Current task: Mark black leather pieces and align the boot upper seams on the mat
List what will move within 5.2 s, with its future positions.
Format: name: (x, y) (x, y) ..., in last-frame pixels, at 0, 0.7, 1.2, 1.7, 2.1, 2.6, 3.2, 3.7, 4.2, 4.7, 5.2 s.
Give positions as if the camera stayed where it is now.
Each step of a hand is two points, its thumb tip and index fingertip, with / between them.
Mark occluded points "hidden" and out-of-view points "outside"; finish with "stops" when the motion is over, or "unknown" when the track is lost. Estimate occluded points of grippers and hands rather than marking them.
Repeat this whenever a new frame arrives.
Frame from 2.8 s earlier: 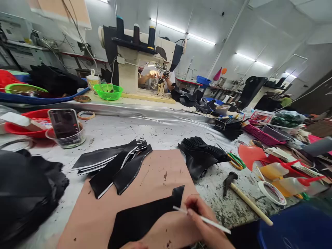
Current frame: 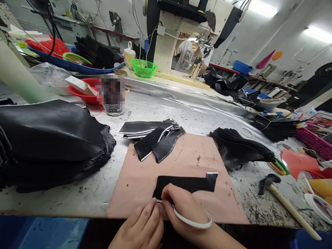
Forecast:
narrow curved black leather piece: (184, 185) (180, 184) (178, 184) (176, 184) (174, 183) (173, 179) (174, 180) (176, 178) (174, 178) (173, 176) (184, 183)
thin white tape roll: (193, 217) (206, 208) (216, 199) (225, 197) (226, 198) (229, 199) (239, 211) (235, 201) (238, 204) (283, 217) hidden
left hand: (164, 236)/(164, 216) (176, 223)/(175, 198) (189, 222)/(186, 197) (192, 219)/(192, 193) (199, 224)/(196, 185) (211, 221)/(204, 182) (216, 228)/(208, 190) (216, 212)/(208, 186) (218, 211)/(213, 183) (207, 201)/(213, 183) (161, 204)/(159, 189)
right hand: (169, 199)/(166, 202) (186, 194)/(187, 198) (198, 187)/(199, 190) (206, 182)/(208, 184) (209, 180)/(211, 183) (216, 181)/(217, 184) (224, 182)/(224, 186) (223, 181)/(228, 184) (225, 184)/(227, 187) (260, 185)/(258, 192) (275, 176)/(290, 186)

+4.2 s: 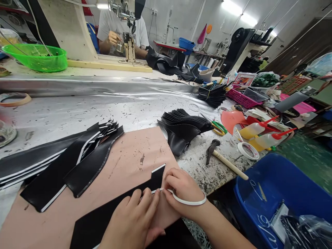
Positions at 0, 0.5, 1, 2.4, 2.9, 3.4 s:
narrow curved black leather piece: (114, 210) (112, 210) (120, 219) (99, 235) (96, 206) (39, 163)
thin white tape roll: (189, 197) (221, 193) hidden (227, 152) stops
left hand: (164, 229)/(159, 192) (153, 221)/(158, 193) outside outside outside/(24, 246) (48, 189)/(61, 175)
right hand: (168, 189)/(168, 194) (193, 178)/(194, 187) (215, 148)/(225, 154) outside (180, 181)/(191, 185) (172, 146)/(170, 150)

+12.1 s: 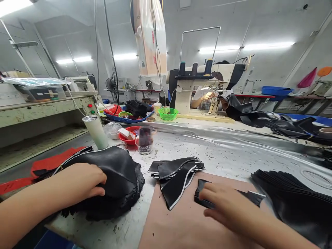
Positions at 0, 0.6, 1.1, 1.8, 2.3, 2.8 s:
stitched black leather boot upper: (228, 196) (228, 205) stops
large black leather panel: (108, 166) (92, 174) (128, 215) outside outside outside
left hand: (115, 174)/(109, 180) (86, 178)/(82, 154) unknown
right hand: (209, 210)/(202, 203) (105, 183)/(102, 181) unknown

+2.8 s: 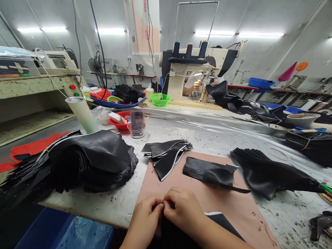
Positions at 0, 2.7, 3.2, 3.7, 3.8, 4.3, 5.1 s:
stitched black leather boot upper: (210, 173) (197, 184) (197, 183) (198, 183) (197, 182) (198, 183) (199, 179)
large black leather panel: (189, 234) (195, 218) (196, 219) (200, 222) (200, 221) (210, 229) (225, 237)
left hand: (163, 204)/(167, 210) (181, 219)/(178, 207) (185, 226)/(179, 208) (191, 237)/(180, 203) (191, 231)/(181, 198) (203, 233)/(194, 194) (206, 238)/(203, 196)
right hand: (169, 203)/(164, 206) (197, 191)/(194, 203) (197, 190)/(197, 205) (202, 194)/(204, 190) (202, 194)/(202, 188) (209, 197)/(208, 193) (222, 193)/(214, 188)

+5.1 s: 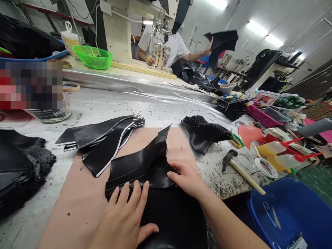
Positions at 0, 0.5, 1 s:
left hand: (152, 224)/(148, 184) (173, 233)/(162, 187) (175, 225)/(173, 183)
right hand: (167, 173)/(161, 169) (175, 175)/(173, 169) (177, 175)/(180, 172)

